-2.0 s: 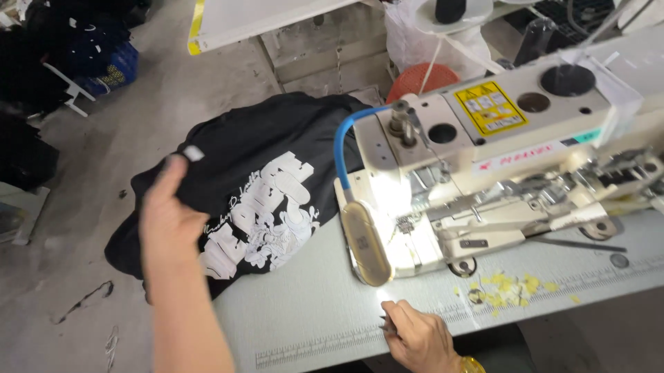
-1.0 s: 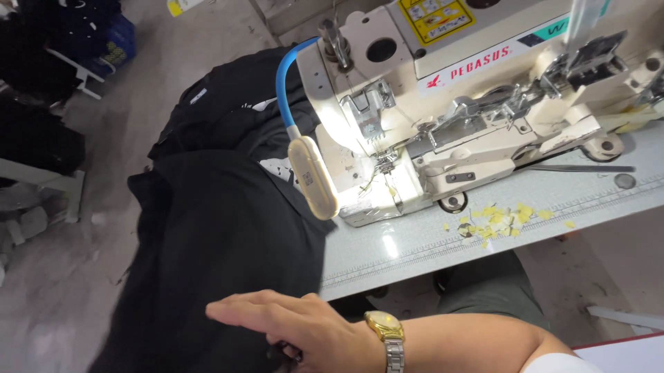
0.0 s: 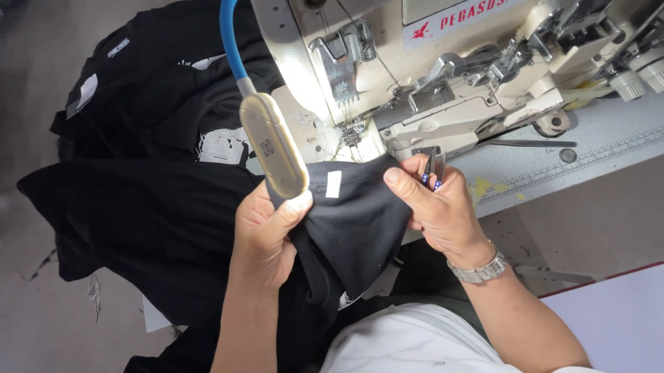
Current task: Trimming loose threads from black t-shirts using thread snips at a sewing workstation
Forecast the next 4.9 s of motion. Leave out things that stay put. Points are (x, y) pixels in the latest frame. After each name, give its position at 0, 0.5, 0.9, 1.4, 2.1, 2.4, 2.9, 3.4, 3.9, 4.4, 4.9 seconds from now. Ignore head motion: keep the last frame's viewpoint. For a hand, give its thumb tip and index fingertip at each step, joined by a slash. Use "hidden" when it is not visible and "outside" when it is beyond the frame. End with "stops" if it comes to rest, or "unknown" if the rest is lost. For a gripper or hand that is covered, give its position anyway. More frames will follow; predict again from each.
black t-shirt with white print: (223, 238) (215, 231) (214, 235) (216, 236) (216, 232) (219, 232) (208, 232) (220, 235) (216, 236) (218, 237) (211, 236)
blue-handled thread snips: (432, 174) (413, 184) (398, 192) (382, 229) (360, 242) (390, 218) (465, 197) (378, 232) (397, 171) (392, 196) (391, 218)
small white sticker: (333, 184) (339, 177) (342, 186) (328, 185) (331, 188) (345, 193) hidden hidden hidden hidden hidden
left hand: (308, 192)/(306, 180) (317, 211)/(319, 186) (311, 210)/(314, 184) (307, 200)/(302, 182) (322, 218)/(311, 227) (325, 216)/(315, 199) (294, 197)/(285, 182) (322, 208)/(317, 222) (315, 203)/(313, 205) (326, 197)/(309, 196) (291, 207)/(304, 205)
right hand: (390, 170)/(393, 179) (338, 194)/(338, 183) (380, 189)/(399, 197) (347, 208)/(350, 211) (349, 207)/(346, 209) (370, 192)/(370, 193) (470, 203)/(465, 187) (353, 202)/(344, 186) (355, 173)/(375, 186) (350, 199)/(350, 204) (339, 210)/(355, 183)

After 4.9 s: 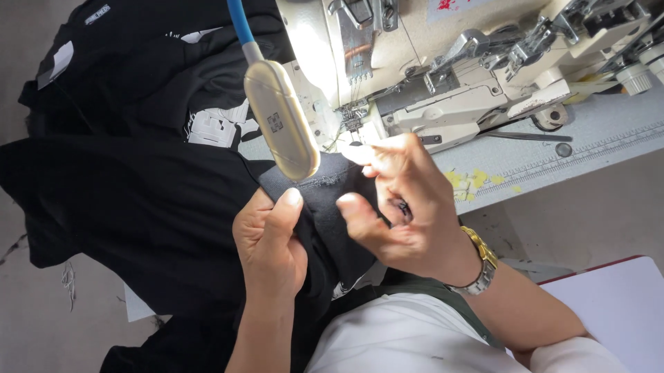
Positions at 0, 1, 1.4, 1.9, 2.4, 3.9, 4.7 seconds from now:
black t-shirt with white print: (207, 223) (205, 221) (204, 220) (212, 218) (211, 219) (207, 225) (221, 217)
blue-handled thread snips: (402, 208) (386, 199) (431, 150) (476, 163) (410, 183) (386, 177) (400, 170)
left hand: (294, 194)/(307, 193) (301, 196)/(309, 177) (299, 190)/(298, 157) (307, 187)/(291, 161) (294, 189)/(294, 161) (309, 185)/(303, 207) (343, 183)/(335, 167)
right hand: (346, 198)/(365, 171) (345, 208)/(329, 203) (391, 170)/(386, 176) (418, 171)/(399, 168) (358, 184)/(393, 205) (344, 180)/(346, 183) (365, 180)/(359, 179)

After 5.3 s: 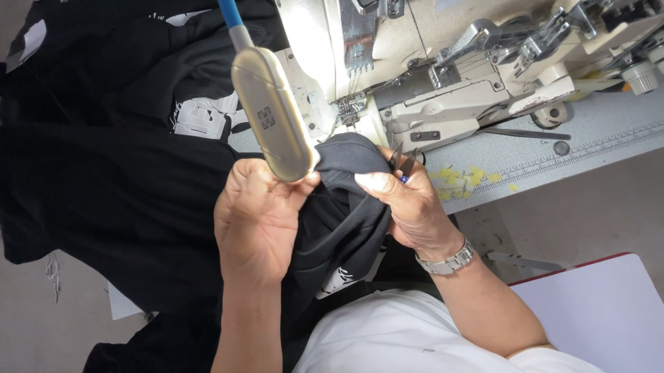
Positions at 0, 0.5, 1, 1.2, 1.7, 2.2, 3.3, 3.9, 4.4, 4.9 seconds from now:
black t-shirt with white print: (202, 218) (208, 200) (212, 223) (189, 215) (196, 225) (193, 227) (204, 223) (177, 209) (226, 237) (202, 221)
blue-handled thread snips: (402, 168) (415, 160) (421, 152) (424, 157) (293, 325) (331, 270) (398, 141) (404, 135) (392, 136) (391, 136)
left hand: (270, 173)/(270, 181) (272, 217)/(275, 213) (77, 301)/(50, 302) (273, 242)/(273, 222) (290, 196)/(288, 207) (321, 223)/(329, 227) (327, 207)/(322, 179) (299, 206)/(285, 146) (232, 181)/(241, 185) (332, 201)/(342, 179)
right hand: (357, 172)/(349, 160) (384, 146)/(370, 146) (385, 144)/(377, 142) (386, 152)/(389, 146) (288, 301)/(282, 272) (286, 290)/(327, 214) (379, 151)/(355, 146) (365, 146)/(365, 157) (361, 131)/(352, 144) (364, 123)/(327, 143)

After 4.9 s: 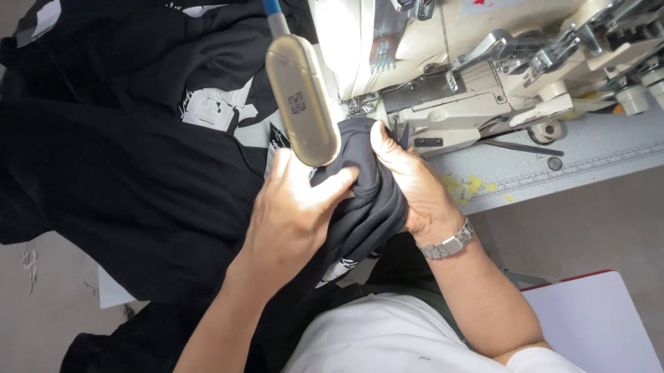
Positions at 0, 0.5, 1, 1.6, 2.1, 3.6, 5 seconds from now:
black t-shirt with white print: (213, 207) (262, 213) (207, 208) (218, 212) (223, 207) (223, 218) (220, 215)
blue-handled thread snips: (400, 138) (389, 149) (387, 144) (393, 145) (401, 147) (413, 155) (363, 199)
left hand: (342, 195)/(354, 175) (246, 170)/(263, 170) (327, 198)/(343, 184) (332, 200)/(335, 204) (209, 229)/(207, 230) (350, 211)/(353, 208) (328, 211)/(337, 219)
right hand: (376, 123)/(338, 140) (358, 134)/(344, 136) (362, 129)/(311, 145) (360, 131)/(330, 133) (381, 137)/(340, 143) (385, 150)/(369, 146) (364, 204)/(378, 208)

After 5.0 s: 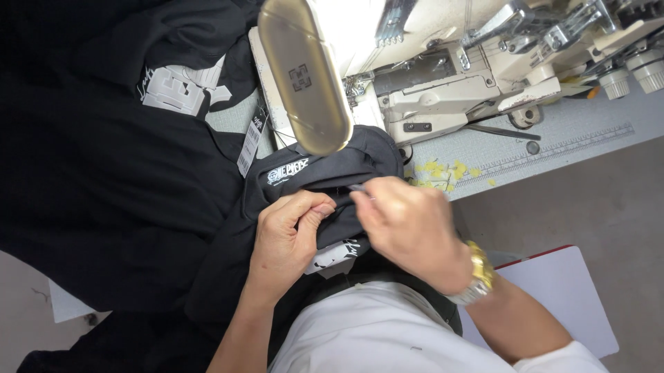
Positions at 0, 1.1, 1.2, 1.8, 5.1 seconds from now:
black t-shirt with white print: (202, 212) (132, 216) (131, 220) (152, 216) (174, 210)
blue-handled thread snips: (359, 190) (385, 233) (382, 230) (341, 258) hidden
left hand: (322, 203)/(332, 211) (272, 236)/(268, 191) (280, 245)/(297, 165) (216, 175)/(287, 147) (287, 196)/(287, 200)
right hand: (360, 194)/(374, 198) (336, 221)/(332, 210) (331, 211)/(330, 193) (298, 252)/(302, 213) (319, 229)/(357, 223)

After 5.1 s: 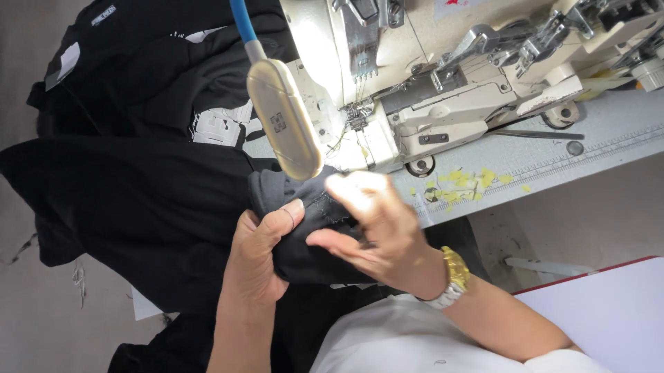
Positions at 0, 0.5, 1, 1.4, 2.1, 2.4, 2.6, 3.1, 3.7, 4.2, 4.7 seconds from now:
blue-handled thread snips: hidden (447, 177) (352, 271) (437, 245) (445, 257) (453, 282) (470, 275) (396, 266) (464, 224) (389, 228) (431, 199)
left hand: (300, 208)/(300, 212) (286, 205)/(276, 213) (268, 205)/(275, 197) (265, 170)/(294, 156) (276, 164)/(306, 149) (272, 162)/(303, 146) (272, 162)/(303, 145) (299, 178)/(291, 152) (300, 183)/(292, 156) (299, 180)/(290, 159) (309, 187)/(298, 160)
right hand: (325, 236)/(358, 230) (411, 159)/(408, 163) (323, 234)/(318, 226) (391, 225)/(382, 229) (386, 255)/(376, 255) (394, 276)/(379, 288) (405, 275)/(394, 284) (368, 270)/(340, 263) (417, 222)/(394, 224) (341, 217)/(365, 227) (386, 172)/(412, 202)

